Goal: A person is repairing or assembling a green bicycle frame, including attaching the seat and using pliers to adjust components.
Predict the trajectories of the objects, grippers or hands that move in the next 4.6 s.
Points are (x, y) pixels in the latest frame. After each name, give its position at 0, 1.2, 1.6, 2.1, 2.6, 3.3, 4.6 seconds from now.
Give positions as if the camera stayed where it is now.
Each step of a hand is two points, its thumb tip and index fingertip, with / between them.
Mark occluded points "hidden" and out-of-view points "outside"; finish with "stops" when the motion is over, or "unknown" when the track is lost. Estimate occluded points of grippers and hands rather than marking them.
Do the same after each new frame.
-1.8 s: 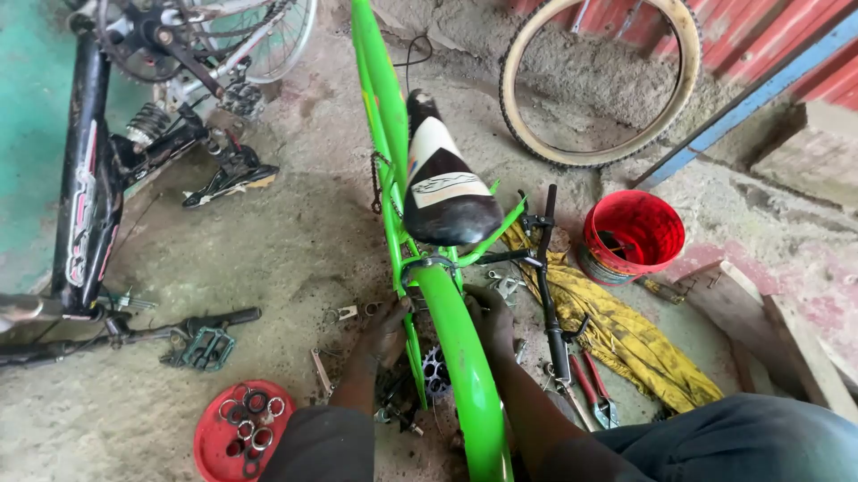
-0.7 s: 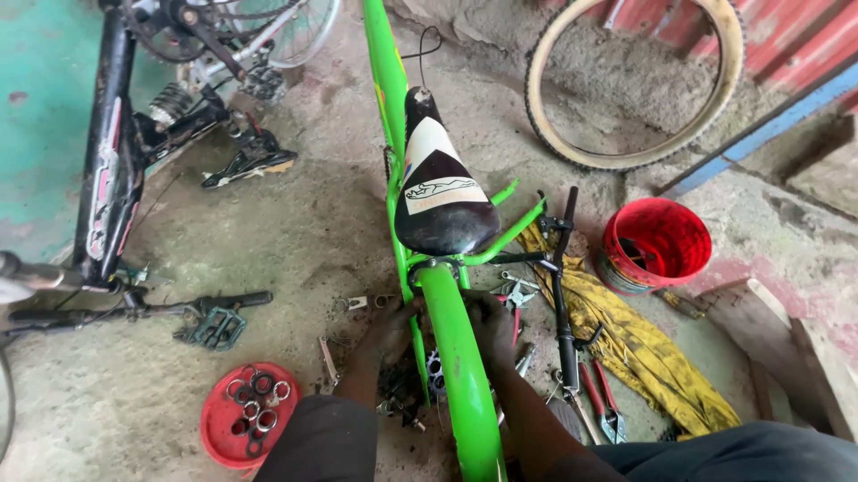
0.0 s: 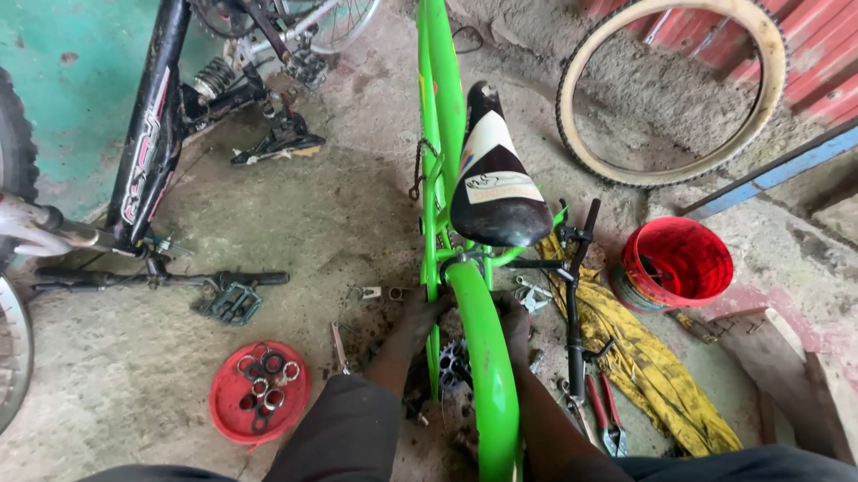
green bicycle frame with saddle: (456, 228) (468, 227) (459, 224) (457, 229) (456, 229) (448, 227) (398, 201)
left hand: (452, 297)/(448, 295) (446, 288)/(449, 291) (443, 286)/(431, 288) (434, 285)/(426, 294) (438, 288)/(426, 299) (438, 246)/(437, 252) (409, 284)/(430, 314)
right hand: (494, 308)/(485, 301) (489, 304)/(490, 297) (484, 302)/(487, 295) (486, 301)/(488, 295) (487, 299)/(490, 297) (507, 271)/(492, 278) (458, 318)/(447, 323)

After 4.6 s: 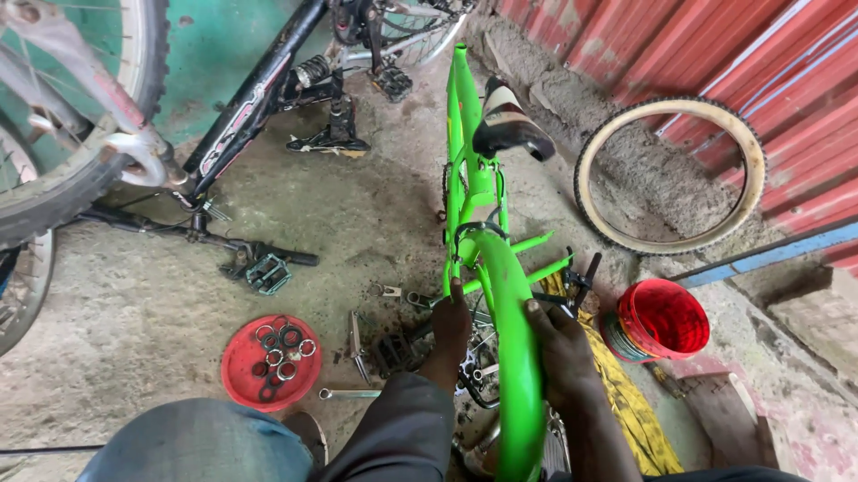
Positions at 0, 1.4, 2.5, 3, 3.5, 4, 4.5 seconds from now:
green bicycle frame with saddle: (476, 208) (469, 222) (502, 236) (474, 225) (473, 208) (462, 211) (511, 197)
left hand: (456, 284)/(464, 316) (386, 308)/(410, 313) (432, 268)/(413, 279) (446, 271)/(411, 241) (412, 265)/(391, 229) (418, 269)/(398, 234) (423, 261)/(406, 227)
right hand: (534, 306)/(517, 311) (448, 445)/(437, 425) (413, 410)/(406, 407) (533, 355)/(528, 363) (490, 309)/(481, 313) (471, 312)/(472, 323) (513, 293)/(519, 301)

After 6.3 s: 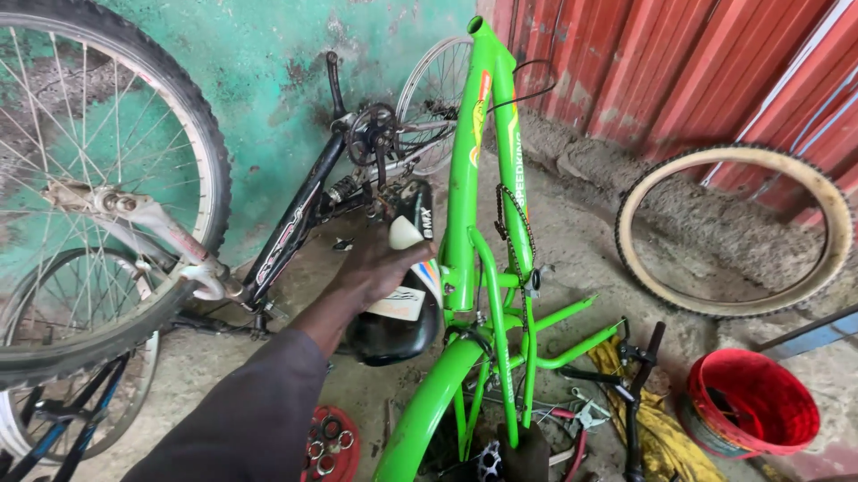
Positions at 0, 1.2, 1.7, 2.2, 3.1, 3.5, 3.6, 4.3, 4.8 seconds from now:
green bicycle frame with saddle: (480, 288) (465, 319) (466, 323) (475, 328) (483, 307) (486, 303) (485, 304) (500, 305) (494, 318)
silver wrench: (592, 398) (592, 398) (592, 398) (592, 398) hidden hidden hidden hidden (636, 461)
left hand: (435, 253)/(425, 255) (415, 254)/(416, 265) (416, 263)/(418, 270) (435, 267)/(403, 282) (445, 262)/(419, 273) (449, 262)/(424, 273) (452, 261)/(424, 271) (479, 261)/(460, 266) (459, 260)/(440, 263)
right hand: (501, 434)/(511, 438) (511, 449)/(519, 467) (520, 455)/(527, 450) (514, 459)/(522, 472) (568, 386)/(578, 395) (570, 385)/(583, 390) (564, 386)/(576, 389) (566, 318)/(560, 325) (619, 470)/(619, 462)

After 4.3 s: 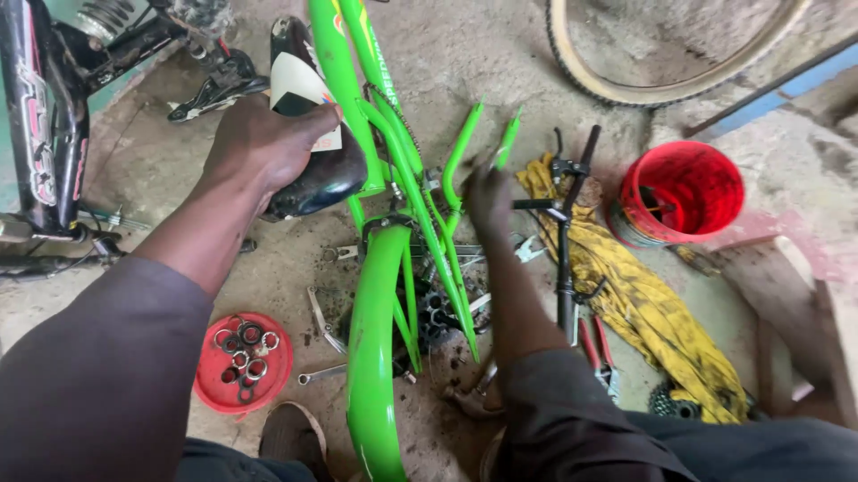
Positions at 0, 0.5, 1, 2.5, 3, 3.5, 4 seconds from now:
silver wrench: hidden (570, 284) (426, 179) (337, 173) (338, 173) (360, 178) (359, 180)
left hand: (333, 115)/(314, 127) (310, 116)/(289, 127) (283, 134)/(281, 141) (278, 130)/(268, 145) (286, 132)/(271, 149) (318, 129)/(291, 142) (305, 113)/(305, 141)
right hand: (486, 162)/(481, 170) (553, 296)/(553, 289) (425, 209)/(433, 174) (335, 224)/(336, 184) (345, 208)/(334, 181) (364, 205)/(356, 196) (356, 216)/(354, 185)

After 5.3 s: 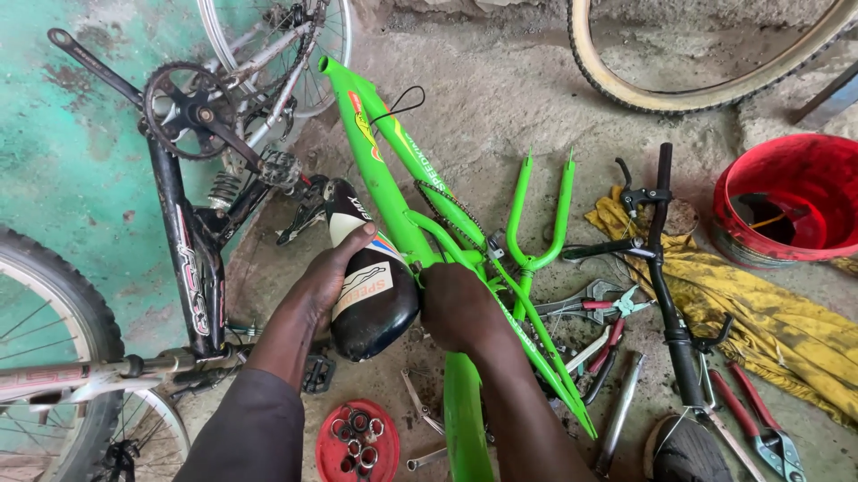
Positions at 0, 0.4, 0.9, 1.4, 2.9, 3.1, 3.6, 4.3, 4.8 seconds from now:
green bicycle frame with saddle: (436, 254) (436, 248) (436, 255) (436, 248) (422, 284) (433, 271) (434, 266) (434, 291) (427, 311)
silver wrench: (421, 274) (423, 272) (425, 282) (419, 268) hidden hidden hidden hidden (580, 221)
left hand: (376, 232)/(378, 260) (372, 228)/(375, 257) (369, 234)/(374, 259) (365, 220)/(374, 249) (368, 231)/(377, 248) (369, 227)/(370, 247) (382, 219)/(380, 246) (386, 219)/(394, 242) (385, 232)/(392, 247)
right hand: (430, 302)/(427, 300) (431, 303)/(419, 288) (435, 295)/(426, 278) (429, 295)/(414, 273) (471, 283)/(462, 258) (445, 295)/(430, 271) (450, 284)/(451, 281) (473, 291)/(473, 284) (542, 245)/(546, 263)

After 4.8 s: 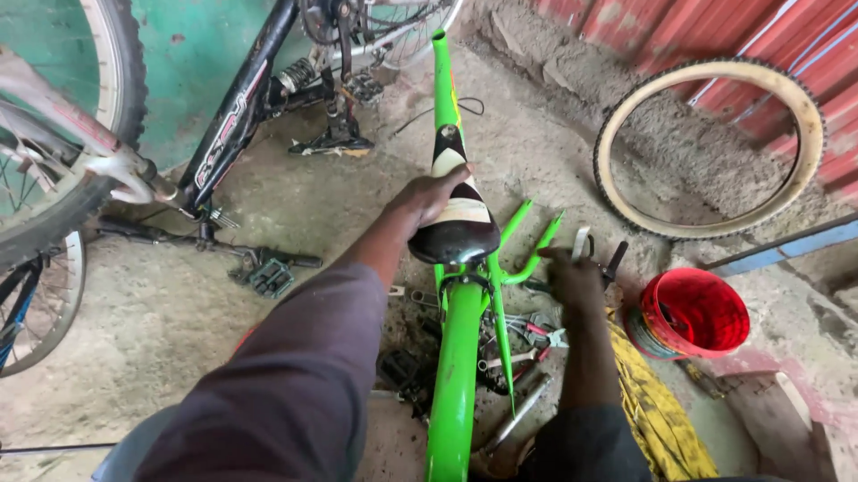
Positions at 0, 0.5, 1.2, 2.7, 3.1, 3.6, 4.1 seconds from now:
green bicycle frame with saddle: (463, 248) (464, 248) (486, 231) (462, 211) (468, 211) (459, 215) (459, 213)
silver wrench: (581, 246) (510, 287) (535, 247) (441, 234) (439, 235) (447, 238) (449, 233)
left hand: (486, 168)/(449, 192) (487, 171)/(447, 194) (488, 160)/(443, 191) (405, 152)/(396, 188) (429, 163)/(412, 197) (426, 179)/(388, 190) (428, 180)/(389, 190)
right hand: (546, 251)/(538, 268) (497, 306)/(500, 305) (541, 254)/(526, 259) (458, 258)/(450, 256) (449, 250)/(441, 255) (471, 243)/(465, 246) (492, 227)/(488, 230)

